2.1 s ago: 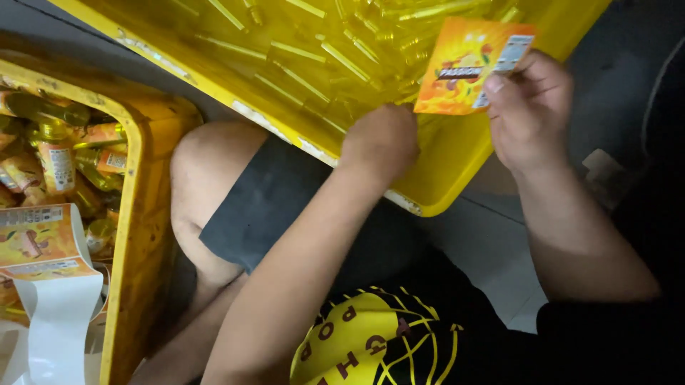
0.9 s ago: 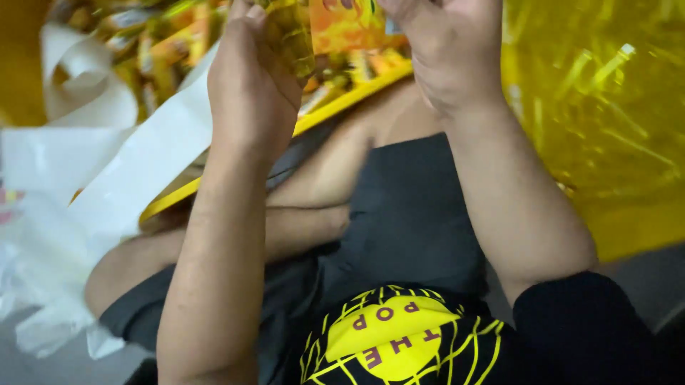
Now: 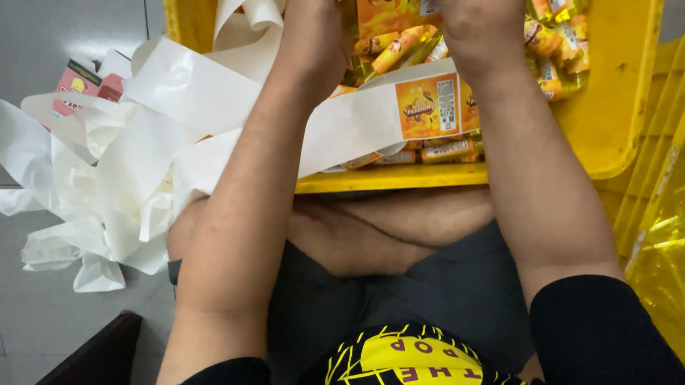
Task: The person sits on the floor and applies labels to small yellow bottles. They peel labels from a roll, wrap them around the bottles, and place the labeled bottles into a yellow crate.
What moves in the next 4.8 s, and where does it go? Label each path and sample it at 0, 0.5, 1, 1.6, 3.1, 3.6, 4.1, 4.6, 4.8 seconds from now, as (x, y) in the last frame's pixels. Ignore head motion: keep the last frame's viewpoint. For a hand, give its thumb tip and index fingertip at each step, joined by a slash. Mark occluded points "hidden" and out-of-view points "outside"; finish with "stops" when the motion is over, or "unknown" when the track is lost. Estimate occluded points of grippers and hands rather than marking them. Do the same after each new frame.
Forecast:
orange Passion label: (520, 55) (452, 18) (443, 35) (442, 39) (440, 36) (438, 38) (435, 40) (430, 40) (439, 40)
small yellow bottle: (347, 27) (380, 17) (391, 35) (392, 39) (398, 36) (402, 34) (405, 34) (407, 34) (415, 32)
left hand: outside (359, 1)/outside (382, 13)/outside (383, 10)/(413, 2) (387, 15)/outside (432, 73)/outside (424, 34)/(438, 6) (402, 13)/outside (426, 52)/(440, 1)

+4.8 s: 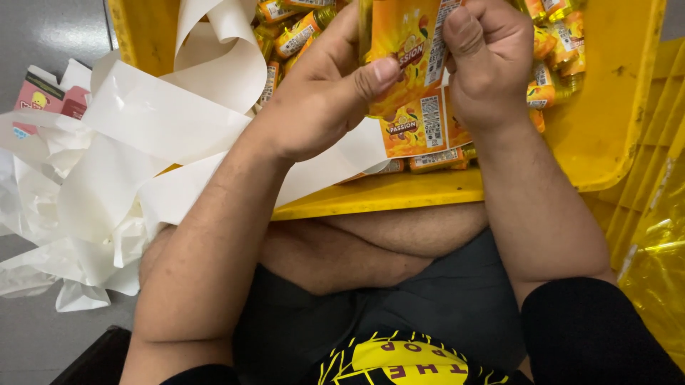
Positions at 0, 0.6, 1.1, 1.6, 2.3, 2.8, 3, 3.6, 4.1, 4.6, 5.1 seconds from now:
orange Passion label: (409, 53) (406, 69) (400, 77) (398, 71) (391, 50) (378, 56) (374, 50) (370, 56) (367, 56) outside outside
small yellow bottle: (380, 48) (390, 60) (393, 66) (395, 62) (385, 44) (370, 46) (365, 41) (351, 51) (342, 46) outside outside
long white backing strip with labels: (340, 156) (340, 156) (340, 156) (340, 156) (340, 156) (340, 156) (340, 156) (340, 156) (340, 156) (365, 129) (387, 81)
left hand: (392, 72)/(408, 11) (403, 100)/(419, 42) (403, 110)/(413, 54) (409, 92)/(424, 48) (392, 68)/(411, 35) (388, 81)/(392, 25) (391, 64)/(381, 16) (368, 56)/(352, 24) (361, 49)/(349, 24) (375, 123)/(362, 82) (391, 128)/(384, 107)
right hand: (457, 21)/(448, 48) (454, 27)/(446, 53) (447, 33)/(438, 54) (444, 26)/(436, 52) (423, 36)/(431, 55) (407, 57)/(418, 54) (419, 49)/(409, 45) (405, 75)/(421, 44) (400, 63)/(396, 35) (432, 53)/(439, 14) (449, 81)/(428, 85)

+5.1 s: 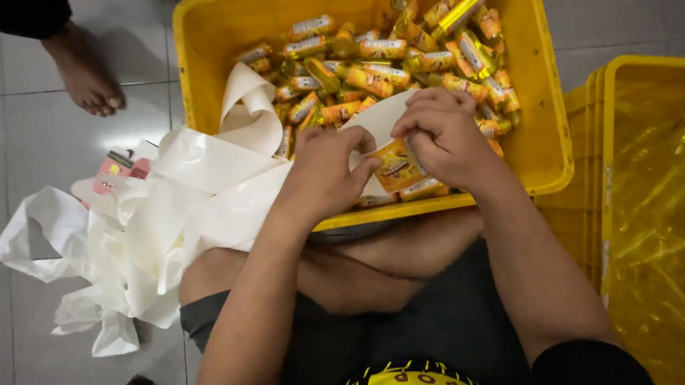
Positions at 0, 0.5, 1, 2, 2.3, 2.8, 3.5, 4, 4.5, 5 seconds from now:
orange Passion label: (397, 165) (381, 133) (371, 136) (373, 149) (432, 137) (505, 222) outside outside outside outside
long white backing strip with labels: (369, 134) (348, 112) (335, 114) (350, 125) (357, 143) (370, 173) stops
left hand: (376, 165)/(369, 152) (358, 160)/(359, 138) (352, 170)/(366, 121) (349, 180)/(365, 115) (304, 180)/(313, 115) (490, 264)/(467, 176) outside outside outside (600, 222)/(596, 179)
right hand: (412, 129)/(398, 133) (361, 158)/(373, 133) (360, 154)/(366, 132) (381, 173)/(373, 154) (470, 131)/(458, 129) (480, 231)/(495, 205) outside outside outside (676, 305)/outside

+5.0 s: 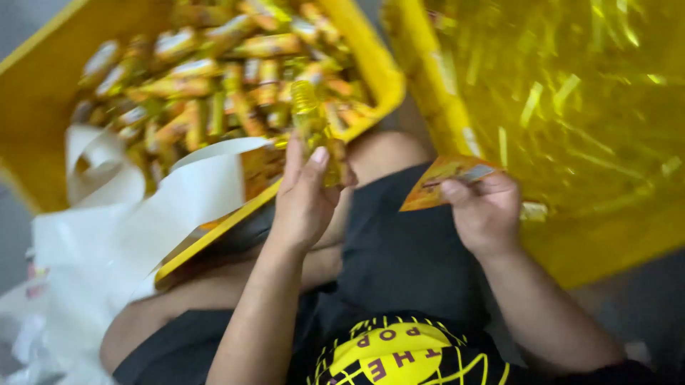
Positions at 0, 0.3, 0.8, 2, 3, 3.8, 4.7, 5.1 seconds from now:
orange Passion label: (449, 182) (217, 178) (146, 186) (155, 189) (121, 201) stops
small yellow bottle: (315, 130) (107, 200) (81, 195) (73, 208) (69, 210) (71, 209) (87, 210) (86, 207)
left hand: (319, 155)/(316, 114) (105, 225)/(102, 183) (83, 209)/(77, 185) (50, 221)/(73, 180) (54, 223)/(70, 184) (54, 224)/(73, 183) (120, 235)/(100, 182) (133, 247)/(100, 179)
right hand: (441, 186)/(453, 170) (212, 186)/(220, 177) (140, 181)/(145, 176) (151, 179)/(153, 174) (135, 189)/(138, 181) (132, 191)/(138, 184) (139, 164)/(151, 172) (133, 160)/(145, 171)

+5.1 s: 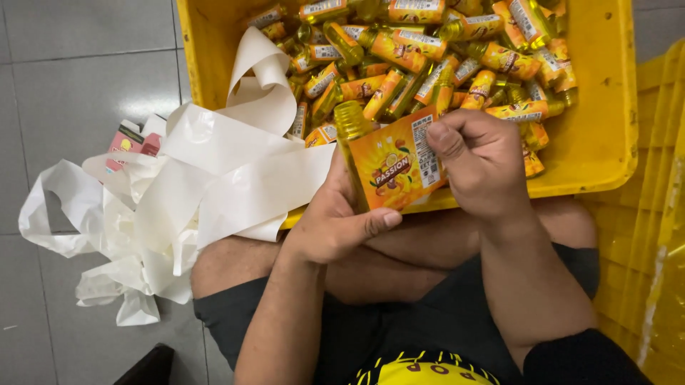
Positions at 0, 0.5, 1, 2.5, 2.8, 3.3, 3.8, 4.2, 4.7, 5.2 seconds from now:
orange Passion label: (398, 163) (407, 159) (408, 156) (406, 192) (398, 185) (387, 176) (377, 158) (377, 143) (391, 51) (423, 42)
small yellow bottle: (360, 152) (367, 149) (371, 146) (387, 192) (383, 174) (376, 163) (364, 150) (361, 142) (379, 43) (416, 38)
left hand: (397, 223)/(379, 128) (401, 201)/(382, 123) (380, 178)/(380, 140) (406, 241)/(409, 191) (392, 216)/(393, 157) (374, 185)/(391, 153) (383, 175)/(379, 133) (352, 148)/(349, 131) (381, 180)/(304, 113) (302, 291)/(261, 275)
right hand: (434, 131)/(428, 145) (442, 127)/(438, 146) (434, 125)/(429, 152) (423, 147)/(419, 170) (423, 136)/(418, 161) (417, 139)/(410, 157) (383, 155)/(400, 152) (366, 156)/(377, 139) (430, 111)/(437, 80) (456, 200)/(469, 165)

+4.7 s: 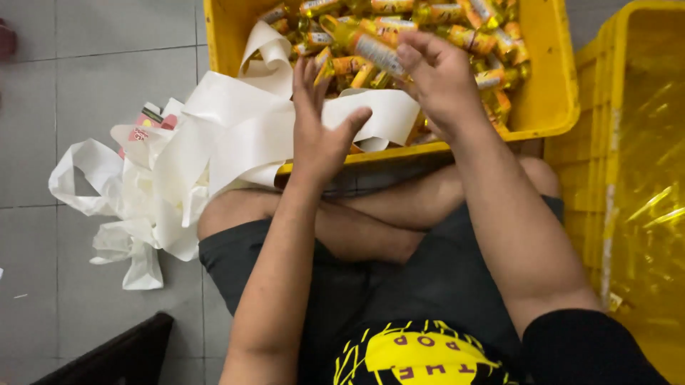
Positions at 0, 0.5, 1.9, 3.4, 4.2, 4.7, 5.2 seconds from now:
orange Passion label: (377, 50) (400, 43) stops
small yellow bottle: (367, 45) (395, 40) stops
long white backing strip with labels: (348, 118) (348, 118) (373, 137) (341, 153) (260, 151) (111, 241) (233, 192)
left hand: (363, 118)/(305, 68) (297, 214)/(265, 190) (395, 111)/(379, 101) (350, 163)/(348, 113) (206, 149)/(132, 28) outside (43, 177)/outside
right hand: (400, 69)/(405, 48) (428, 154)/(437, 126) (462, 113)/(462, 116) (433, 147)/(440, 125) (361, 119)/(362, 104) unknown

